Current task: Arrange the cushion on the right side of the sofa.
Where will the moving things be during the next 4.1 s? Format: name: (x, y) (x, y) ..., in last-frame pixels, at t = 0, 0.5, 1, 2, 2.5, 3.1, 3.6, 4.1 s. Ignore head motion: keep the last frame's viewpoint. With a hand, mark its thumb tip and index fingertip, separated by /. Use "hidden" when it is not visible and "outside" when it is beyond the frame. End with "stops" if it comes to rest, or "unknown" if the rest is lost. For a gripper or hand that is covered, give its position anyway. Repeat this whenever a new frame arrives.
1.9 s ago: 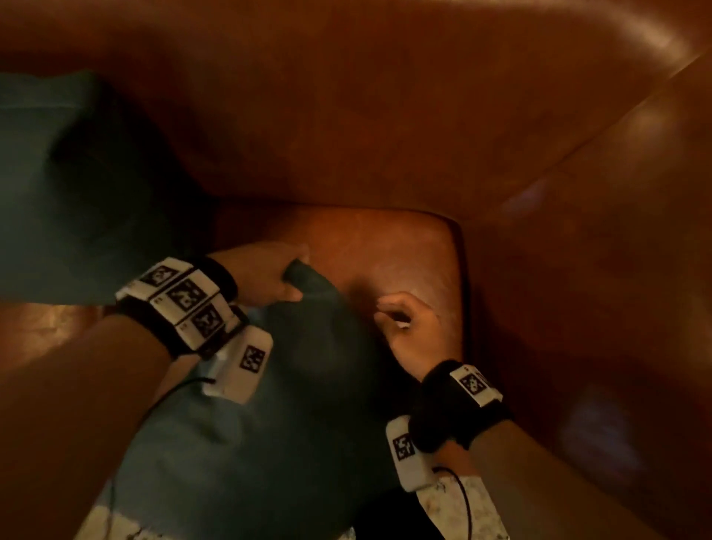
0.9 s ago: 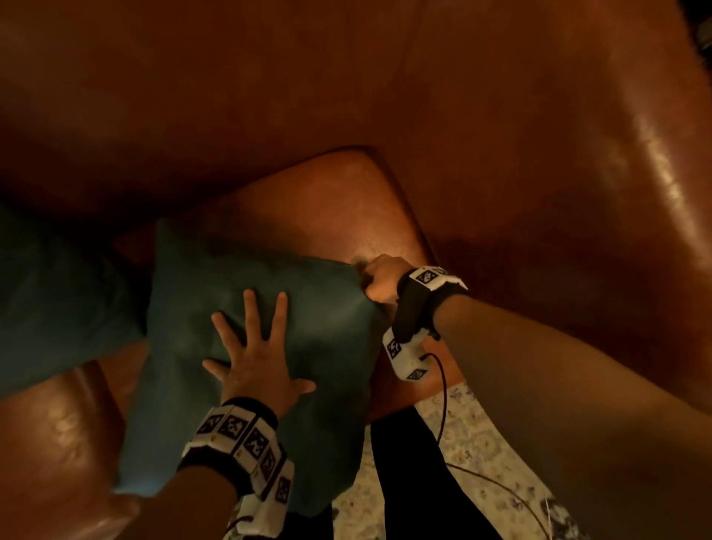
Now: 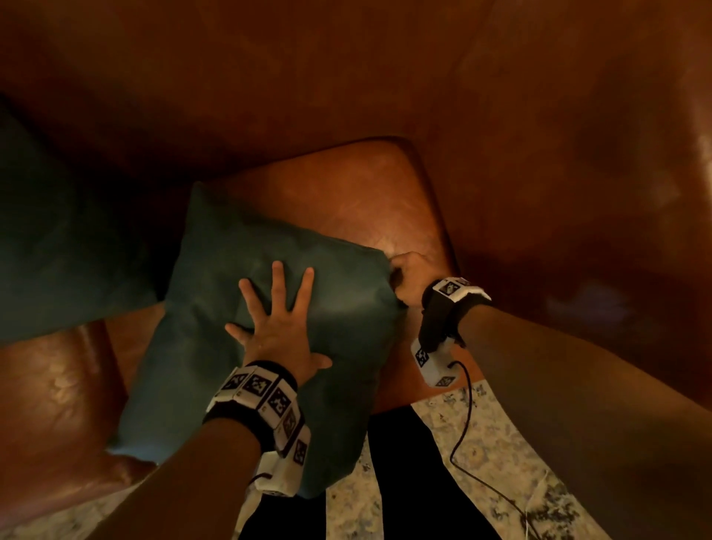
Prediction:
teal square cushion: (267, 334) (270, 336) (266, 332) (263, 340) (251, 353) (251, 370) (245, 393) (235, 404)
left hand: (336, 362)/(309, 267) (337, 374)/(317, 280) (338, 373)/(317, 278) (340, 374)/(322, 279) (194, 459)/(178, 443) (314, 479)/(309, 460) (321, 492)/(297, 473) (306, 504)/(304, 490)
right hand: (396, 289)/(382, 285) (438, 278)/(425, 262) (413, 289)/(410, 271) (423, 287)/(421, 287) (380, 326)/(391, 332) (311, 450)/(319, 439) (313, 435)/(320, 421) (308, 422)/(316, 407)

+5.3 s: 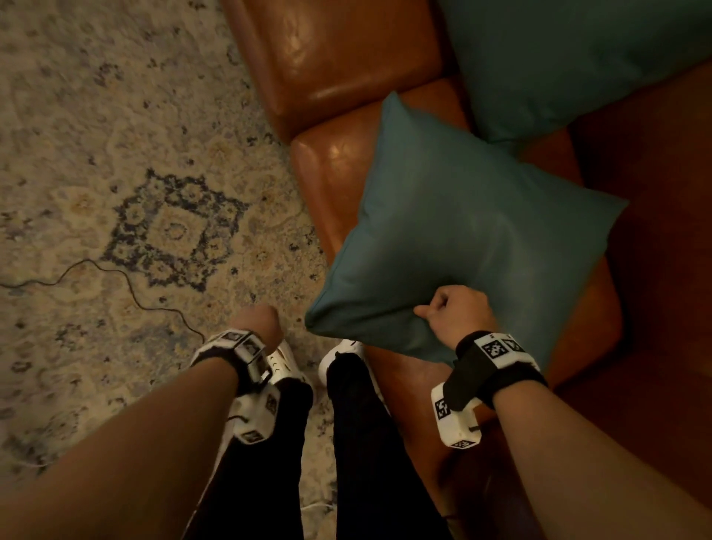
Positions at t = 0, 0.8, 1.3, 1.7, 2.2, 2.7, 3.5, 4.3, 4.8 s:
teal square cushion: (467, 245) (444, 267) (439, 255) (441, 247) (452, 236) (464, 257) (466, 268) (477, 263) (451, 260)
left hand: (275, 325)/(274, 327) (355, 237)/(321, 193) (436, 167)/(436, 140) (472, 208)/(489, 192) (479, 187)/(490, 165) (505, 224)/(514, 192) (540, 193)/(530, 193) (493, 210)/(486, 181) (377, 193)/(353, 192)
right hand: (415, 305)/(434, 316) (526, 310)/(542, 310) (452, 264)/(480, 265) (444, 261)/(476, 267) (477, 201)/(490, 211) (524, 209)/(541, 201) (558, 276)/(554, 278) (505, 213)/(511, 188) (602, 222)/(575, 239)

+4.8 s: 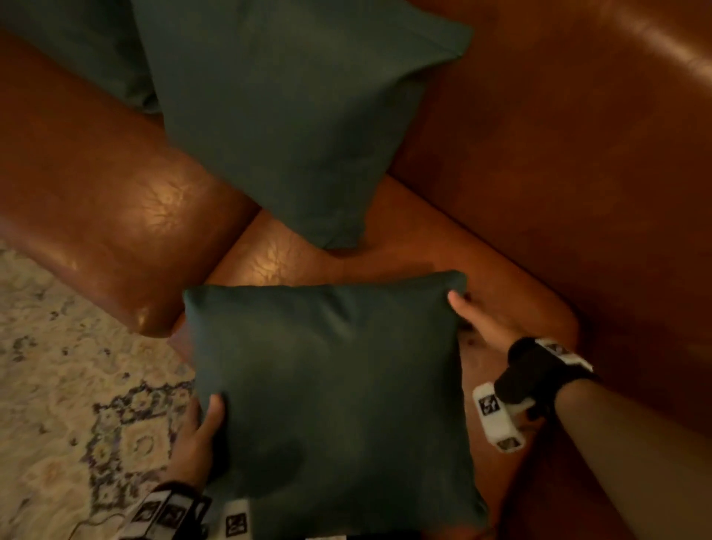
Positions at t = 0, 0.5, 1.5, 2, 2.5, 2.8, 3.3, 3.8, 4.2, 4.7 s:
teal square cushion: (332, 406) (429, 365) (410, 361) (415, 369) (437, 373) (412, 347) (434, 363) (427, 358) (425, 371) (426, 372)
left hand: (226, 388)/(219, 383) (329, 327)/(302, 301) (281, 434)/(278, 435) (400, 450)/(399, 387) (415, 397)/(402, 381) (350, 440)/(356, 468) (429, 351)/(426, 374) (418, 336)/(421, 292) (431, 293)/(429, 264) (422, 329)/(422, 286)
right hand: (441, 288)/(447, 292) (526, 337)/(556, 320) (425, 402)/(459, 398) (503, 442)/(551, 422) (554, 512)/(547, 518) (515, 488)/(476, 483) (562, 536)/(532, 490) (494, 392)/(506, 364) (444, 302)/(450, 266) (436, 326)/(444, 284)

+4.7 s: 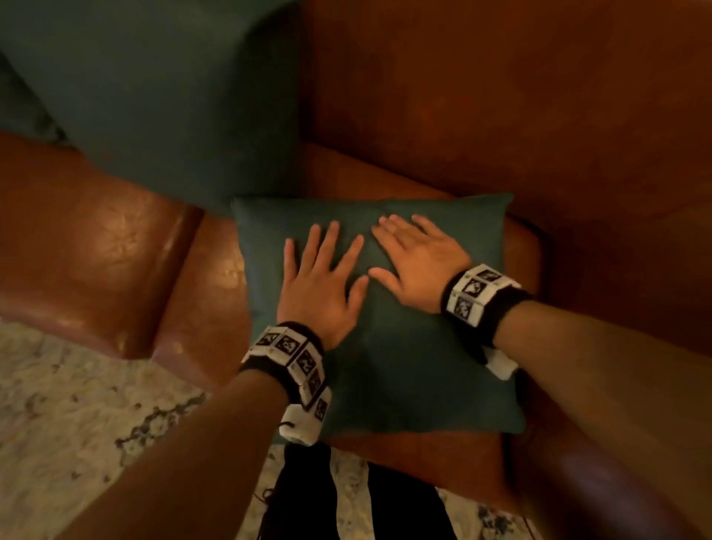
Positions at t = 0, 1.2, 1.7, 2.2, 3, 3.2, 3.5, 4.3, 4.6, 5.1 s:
teal square cushion: (378, 317) (375, 312) (379, 342) (382, 379) (383, 364) (372, 355) (375, 353) (366, 354) (358, 358) (378, 364)
left hand: (362, 277)/(356, 237) (269, 448)/(255, 420) unknown
right hand: (374, 271)/(381, 232) (495, 444)/(503, 400) unknown

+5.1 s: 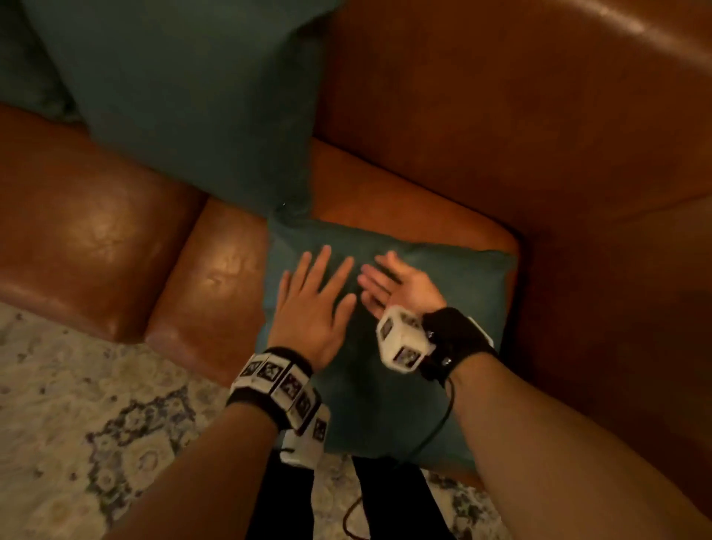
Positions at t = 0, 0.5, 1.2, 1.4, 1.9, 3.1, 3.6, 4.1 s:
teal square cushion: (384, 340) (385, 333) (395, 334) (405, 329) (407, 331) (390, 351) (380, 337) (385, 352)
left hand: (345, 299)/(340, 263) (366, 307)/(355, 267) (353, 248)/(339, 222) (402, 250)/(396, 226) (402, 292)/(395, 259) (411, 361)/(430, 312) (410, 366)/(429, 315) (402, 367)/(420, 318)
right hand: (382, 257)/(372, 262) (408, 224)/(386, 233) (454, 266)/(463, 264) (505, 270)/(521, 260) (501, 338)/(525, 327) (486, 504)/(466, 489) (482, 483)/(471, 482) (455, 399)/(410, 398)

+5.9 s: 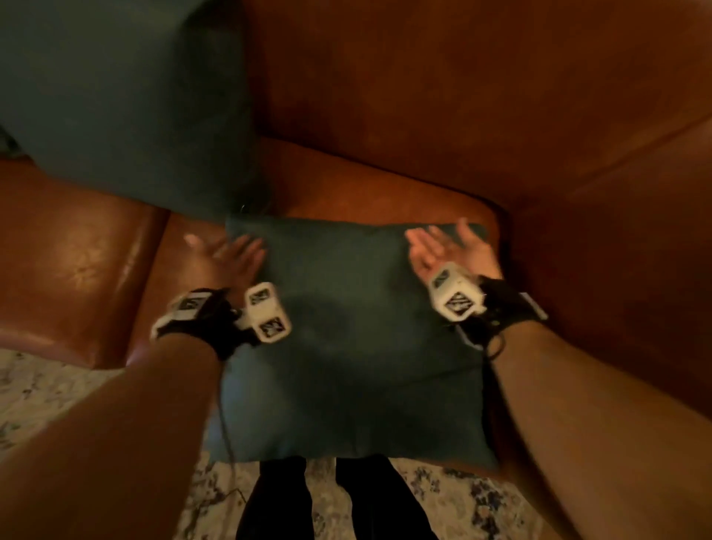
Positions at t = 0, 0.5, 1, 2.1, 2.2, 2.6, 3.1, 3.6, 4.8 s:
teal square cushion: (356, 340) (349, 344) (384, 314) (438, 160) (439, 160) (442, 156) (440, 156) (439, 155) (454, 138)
left hand: (201, 235)/(244, 239) (246, 441)/(230, 398) (193, 287)/(175, 261) outside outside/(287, 10) (323, 1)/outside (425, 46)/(438, 20) (439, 49)/(439, 28) (246, 15)/(332, 55)
right hand: (456, 219)/(427, 227) (465, 441)/(476, 405) (618, 409)/(643, 362) (708, 56)/(703, 74) (696, 74)/(700, 72) (703, 81)/outside (534, 97)/(546, 99) (541, 75)/(553, 78) outside/(702, 102)

